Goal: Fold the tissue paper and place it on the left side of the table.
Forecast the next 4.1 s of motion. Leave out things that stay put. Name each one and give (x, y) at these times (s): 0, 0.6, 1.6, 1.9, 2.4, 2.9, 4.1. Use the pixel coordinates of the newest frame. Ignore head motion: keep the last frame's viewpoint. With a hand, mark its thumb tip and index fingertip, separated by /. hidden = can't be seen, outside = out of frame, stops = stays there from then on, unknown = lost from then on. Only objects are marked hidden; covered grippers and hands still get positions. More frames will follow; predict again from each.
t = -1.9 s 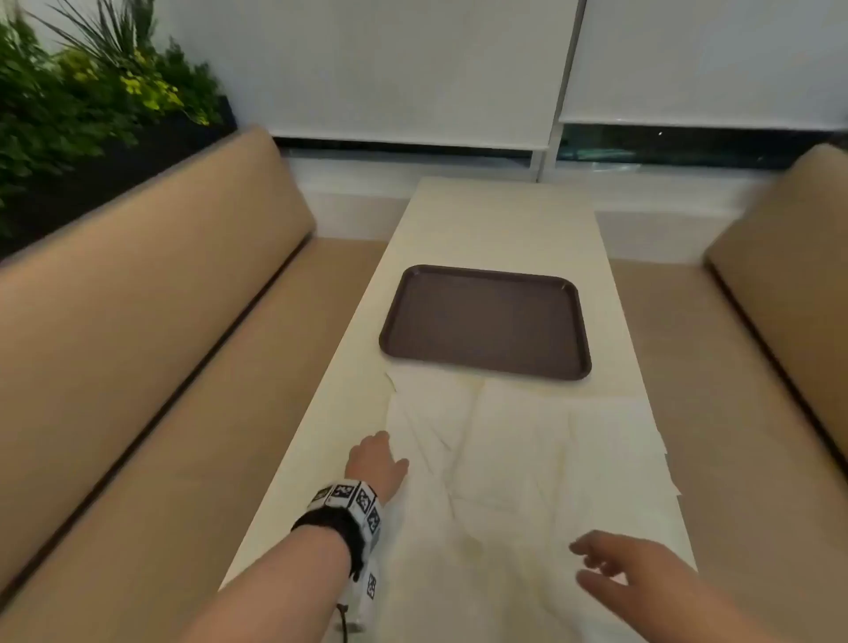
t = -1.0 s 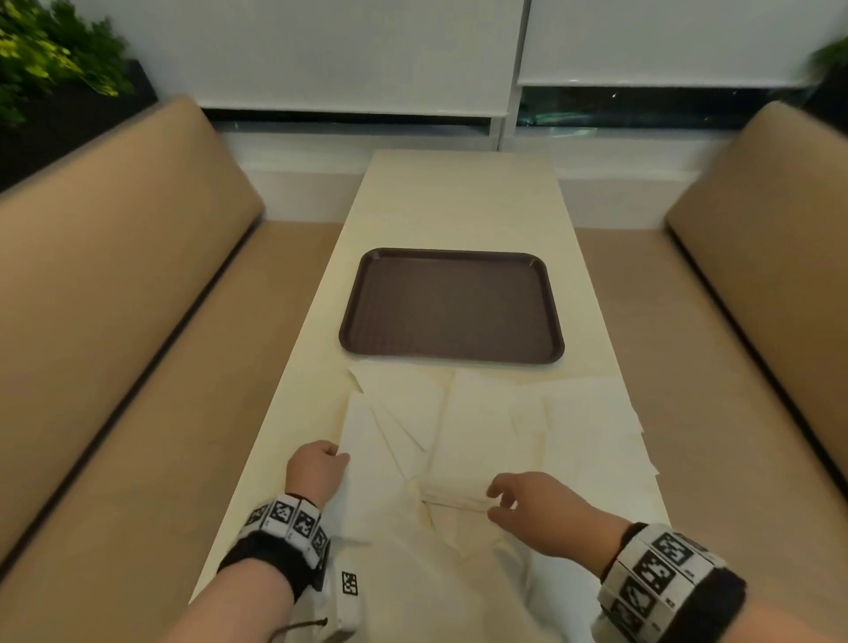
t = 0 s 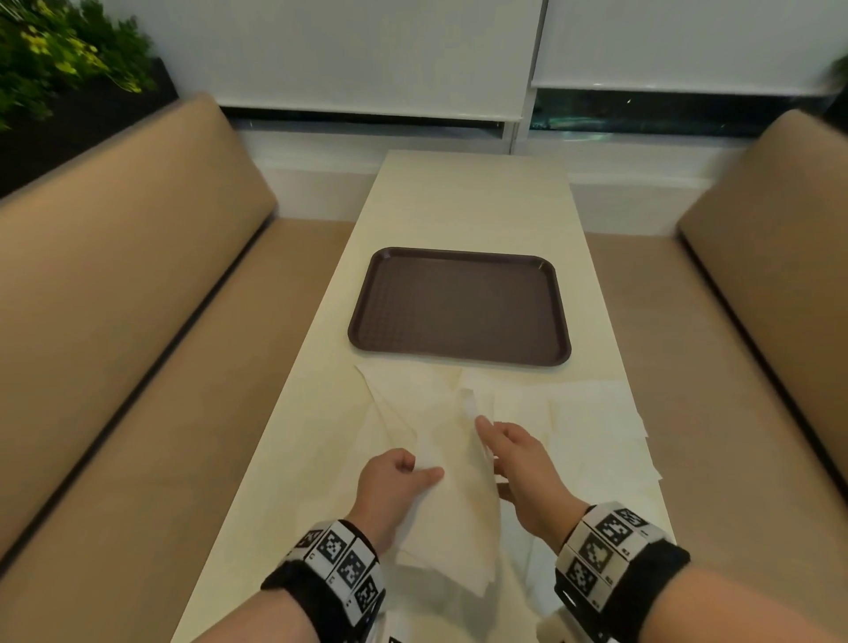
white tissue paper: (450, 493) (430, 510) (507, 478) (494, 483) (497, 475) (499, 485) (516, 419)
white tissue paper: (466, 488) (508, 484) hidden hidden hidden hidden hidden
left hand: (446, 474)/(409, 479) (423, 480)/(405, 485) (454, 436)/(472, 439) (449, 432)/(475, 429) (457, 416)/(475, 433) (484, 431)/(493, 406) (480, 422)/(489, 418)
right hand: (471, 421)/(474, 437) (535, 453)/(526, 458) (537, 448)/(542, 448) (543, 450)/(548, 455) (572, 464)/(558, 481) (514, 431)/(502, 418) (553, 414)/(548, 432)

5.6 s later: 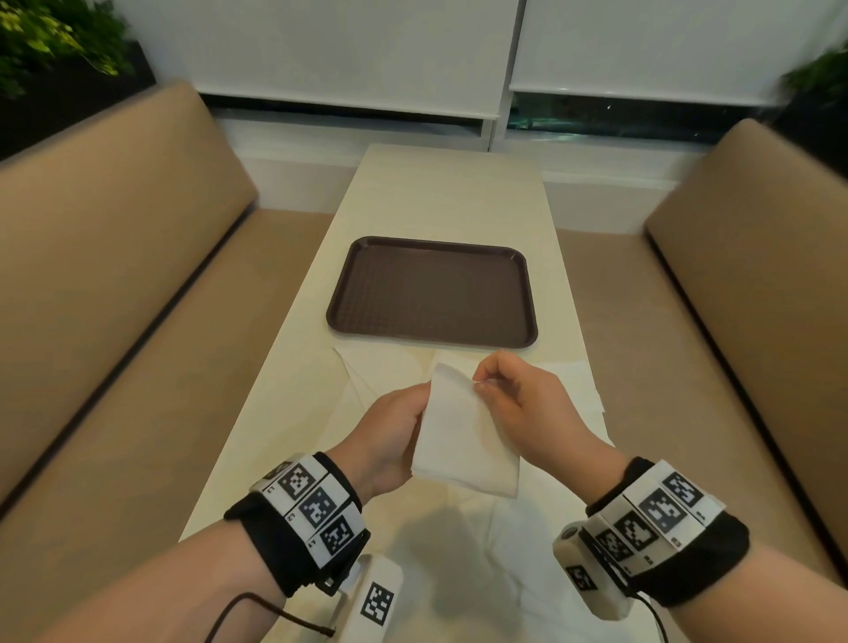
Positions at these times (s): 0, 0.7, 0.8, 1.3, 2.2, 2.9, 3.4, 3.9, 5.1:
white tissue paper: (461, 435) (455, 427) (455, 426) (463, 462) (441, 451) (294, 368) (299, 363) (302, 361) (298, 368)
white tissue paper: hidden hidden hidden hidden hidden (408, 470) (408, 470) (408, 470) (463, 424)
left hand: (452, 393)/(469, 405) (433, 371)/(446, 391) (435, 371)/(448, 389) (451, 405)/(443, 364) (432, 429)/(428, 390) (274, 368)/(267, 358) (321, 376)/(306, 350) (327, 358)/(299, 338) (431, 414)/(440, 404)
right hand: (480, 383)/(478, 391) (480, 377)/(465, 393) (482, 378)/(467, 395) (465, 407)/(486, 438) (474, 421)/(475, 442) (497, 480)/(489, 493) (493, 494)/(482, 500) (432, 473)/(445, 465) (487, 417)/(472, 400)

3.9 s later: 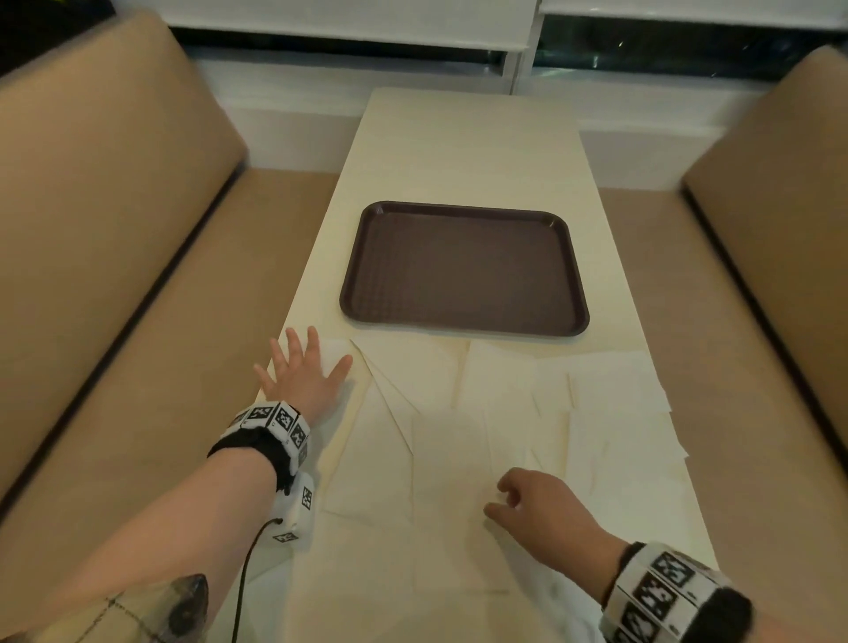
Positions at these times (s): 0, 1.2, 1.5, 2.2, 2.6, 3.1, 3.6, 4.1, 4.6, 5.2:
white tissue paper: (319, 366) (318, 387) stops
white tissue paper: (457, 501) (547, 470) (569, 525) (571, 495) (559, 507) (562, 549) (552, 553) (552, 500) (531, 481) (308, 349)
left hand: (347, 356)/(310, 331) (497, 449)/(509, 436) (495, 443)/(521, 451) (507, 404)/(561, 446) (515, 437)/(528, 435) (555, 464)/(552, 476) (512, 442)/(531, 479) (501, 455)/(509, 463) (475, 460)/(482, 485) (281, 350)/(274, 351)
right hand: (484, 500)/(496, 485) (568, 450)/(546, 427) (595, 469)/(598, 476) (621, 456)/(612, 475) (621, 480)/(602, 493) (547, 456)/(556, 480) (586, 493)/(612, 536) (584, 435)/(580, 451) (562, 478)/(544, 472) (592, 545)/(583, 553)

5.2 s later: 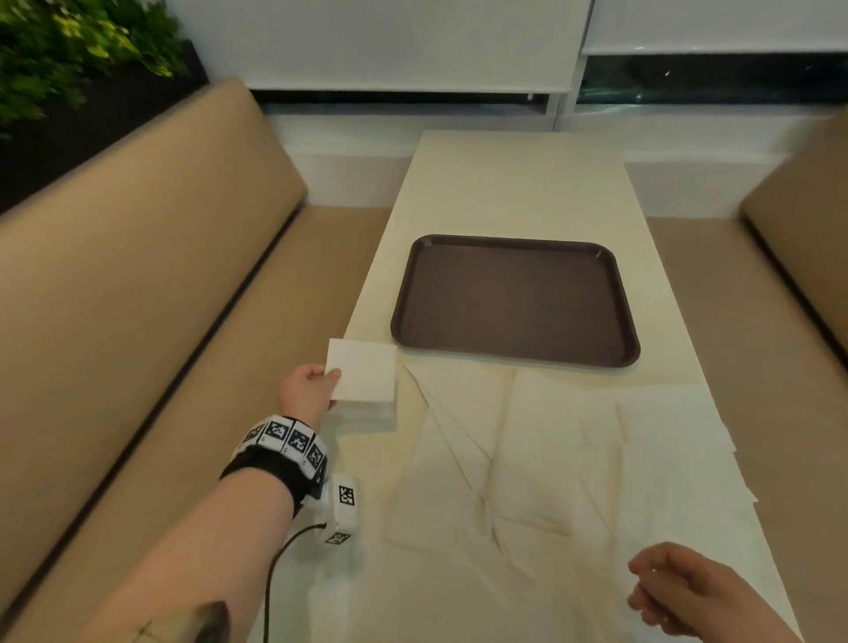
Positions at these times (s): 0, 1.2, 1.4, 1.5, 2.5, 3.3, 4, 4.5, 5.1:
white tissue paper: (362, 371) (368, 391) stops
white tissue paper: (537, 448) (537, 448) (537, 448) (537, 448) (549, 456) (562, 498) (572, 447) (592, 472) (607, 481)
left hand: (337, 371)/(330, 372) (345, 387)/(327, 385) (347, 386)/(328, 385) (346, 382)/(326, 382) (523, 443)/(507, 421) (511, 451)/(516, 454) (534, 421)/(548, 421) (530, 426)/(552, 426) (532, 398)/(595, 442)
right hand: (646, 583)/(636, 591) (620, 581)/(608, 582) (622, 578)/(611, 580) (620, 567)/(609, 568) (573, 458)/(595, 479) (595, 504)/(595, 526) (597, 448)/(583, 435) (625, 447)/(618, 444) (684, 455)/(649, 468)

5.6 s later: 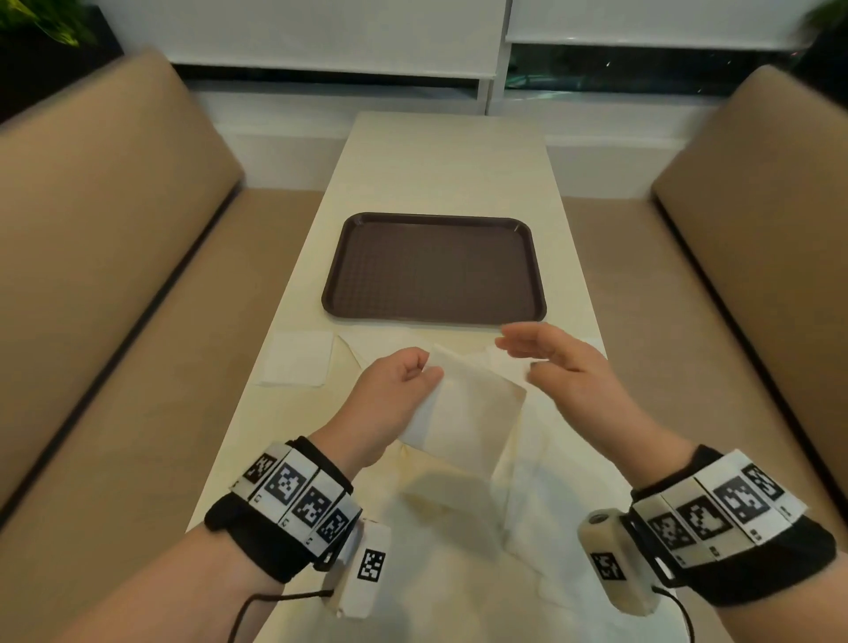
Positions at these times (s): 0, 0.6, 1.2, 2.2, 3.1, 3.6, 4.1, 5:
white tissue paper: (464, 414) (473, 462) (447, 479) hidden (300, 359) stops
white tissue paper: hidden hidden hidden (439, 406) (439, 406) (446, 420) (471, 370) (480, 379)
white tissue paper: hidden hidden hidden hidden hidden hidden (476, 365) (489, 377)
left hand: (438, 368)/(440, 386) (458, 405)/(447, 419) (425, 435)/(424, 446) unknown
right hand: (521, 365)/(495, 338) (463, 401)/(479, 417) (449, 435)/(448, 437) unknown

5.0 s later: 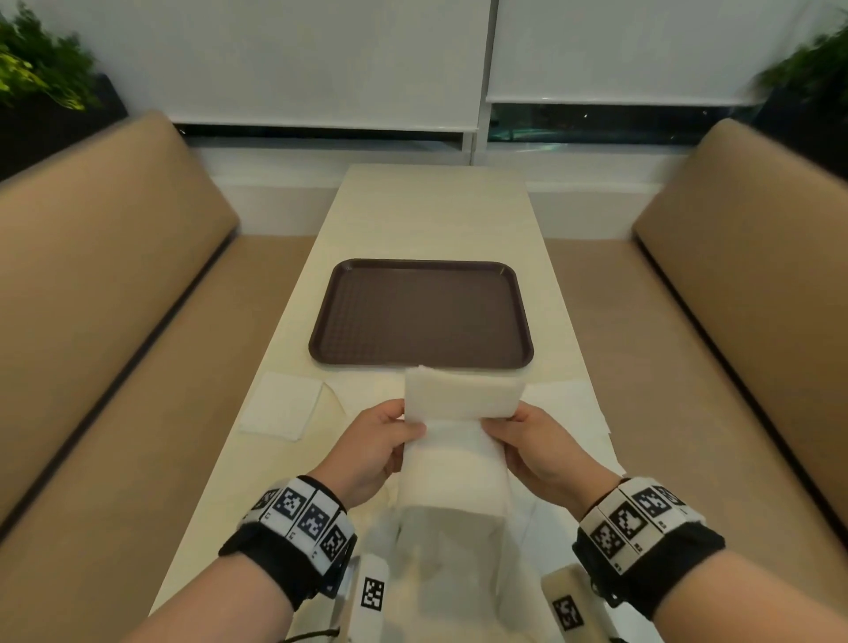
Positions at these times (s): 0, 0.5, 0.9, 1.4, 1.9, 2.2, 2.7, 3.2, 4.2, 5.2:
white tissue paper: (456, 437) (450, 449) (418, 434) (434, 434) (435, 443) (436, 447) (432, 450) (435, 468) (389, 479) (276, 396)
white tissue paper: (460, 440) (454, 453) (470, 467) (432, 534) (432, 534) (432, 534) (432, 534) (432, 534) (432, 534) hidden
left hand: (422, 430)/(439, 414) (416, 427)/(424, 431) (385, 428)/(396, 435) (405, 439)/(415, 431) (426, 434)/(447, 434) (421, 431)/(442, 431) (416, 418)/(424, 435) (431, 428)/(429, 457) (379, 423)/(384, 426) (263, 387)/(261, 392)
right hand: (481, 422)/(460, 409) (481, 424)/(462, 421) (487, 454)/(483, 465) (463, 425)/(449, 416) (495, 419)/(457, 416) (497, 427)/(458, 427) (497, 437)/(456, 434) (447, 416)/(467, 444) (436, 441)/(434, 455) (382, 462)/(369, 465)

